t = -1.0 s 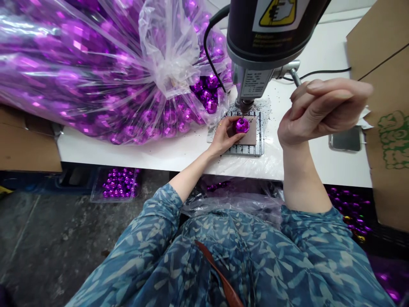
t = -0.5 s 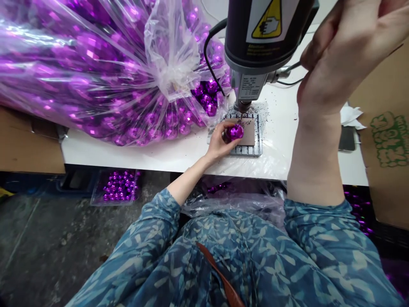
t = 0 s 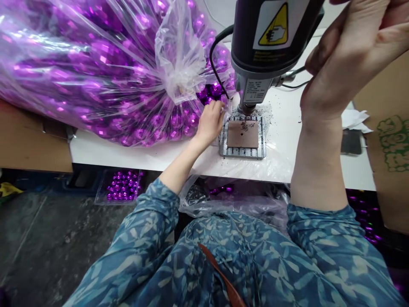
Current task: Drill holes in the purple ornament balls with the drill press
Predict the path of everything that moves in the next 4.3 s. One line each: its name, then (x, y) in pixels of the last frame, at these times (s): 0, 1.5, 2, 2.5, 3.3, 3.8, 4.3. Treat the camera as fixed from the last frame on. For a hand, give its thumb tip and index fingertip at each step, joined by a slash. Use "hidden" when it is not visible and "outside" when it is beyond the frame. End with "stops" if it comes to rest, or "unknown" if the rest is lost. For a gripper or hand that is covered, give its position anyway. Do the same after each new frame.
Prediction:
drill press feed lever: hidden (300, 72) (301, 73) (298, 78) (294, 85) (297, 77) (299, 73)
purple ornament ball: hidden (239, 122) (244, 130) (245, 130) (245, 129) (244, 130) (227, 197)
left hand: (226, 115)/(229, 112) (241, 125)/(232, 118) (245, 139)/(241, 124) (247, 139)/(242, 125) (247, 138)/(242, 124) (246, 138)/(240, 126) (233, 143)/(235, 139)

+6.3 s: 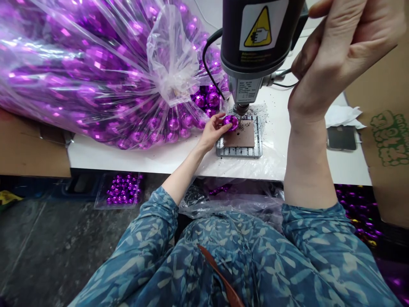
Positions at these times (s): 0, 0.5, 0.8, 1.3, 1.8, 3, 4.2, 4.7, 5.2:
drill press feed lever: (287, 72) (287, 71) (287, 72) (283, 79) (283, 83) (290, 64) stops
purple ornament ball: (231, 123) (236, 126) (239, 129) (241, 130) (240, 129) (226, 198) hidden hidden hidden
purple ornament ball: hidden hidden hidden hidden hidden hidden (225, 118) (235, 125) (240, 129)
left hand: (232, 124)/(226, 115) (239, 132)/(234, 120) (243, 137)/(237, 122) (243, 139)/(238, 123) (242, 139)/(238, 122) (231, 155)/(233, 146) (220, 114)/(220, 113) (235, 127)/(227, 121) (241, 138)/(237, 123)
right hand: outside/(312, 11) outside/(315, 11) outside/(313, 12) (343, 34)/(301, 40) (322, 80)/(290, 84) outside outside outside/(346, 2) outside/(325, 6)

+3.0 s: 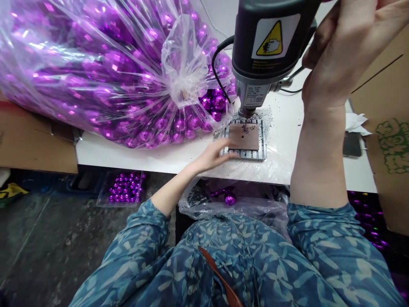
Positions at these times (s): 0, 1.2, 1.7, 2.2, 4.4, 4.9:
purple ornament ball: hidden (230, 121) (240, 128) (245, 132) hidden hidden
left hand: (236, 157)/(238, 149) (226, 117)/(226, 115) (240, 130)/(232, 123) (245, 141)/(241, 126) (221, 113)/(222, 112) (224, 111)/(222, 104)
right hand: outside outside/(321, 11) outside/(353, 16) outside/(334, 20) unknown

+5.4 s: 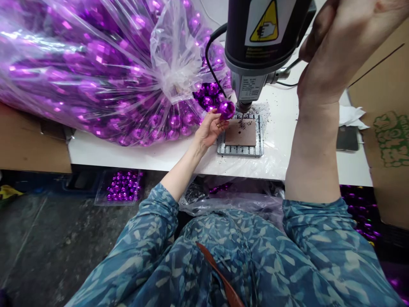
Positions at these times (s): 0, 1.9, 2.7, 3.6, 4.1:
drill press feed lever: (293, 65) (304, 69) (296, 65) stops
purple ornament ball: (227, 110) (283, 145) (226, 125) (240, 126) (243, 128)
left hand: (220, 111)/(220, 109) (304, 148)/(298, 139) (225, 120)/(222, 118) (244, 134)/(237, 121) (245, 137)/(241, 120)

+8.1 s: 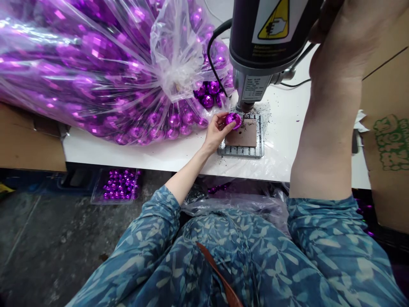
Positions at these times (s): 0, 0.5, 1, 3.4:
purple ornament ball: (234, 121) (240, 127) (243, 128) hidden
left hand: (234, 121)/(227, 114) (242, 134)/(237, 119) (244, 136)/(242, 119) (212, 96)/(214, 96)

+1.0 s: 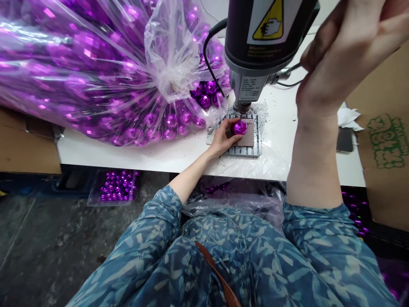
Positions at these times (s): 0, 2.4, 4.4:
left hand: (242, 136)/(239, 119) (210, 95)/(212, 95) (243, 137)/(236, 121)
right hand: outside/(319, 7) outside unknown

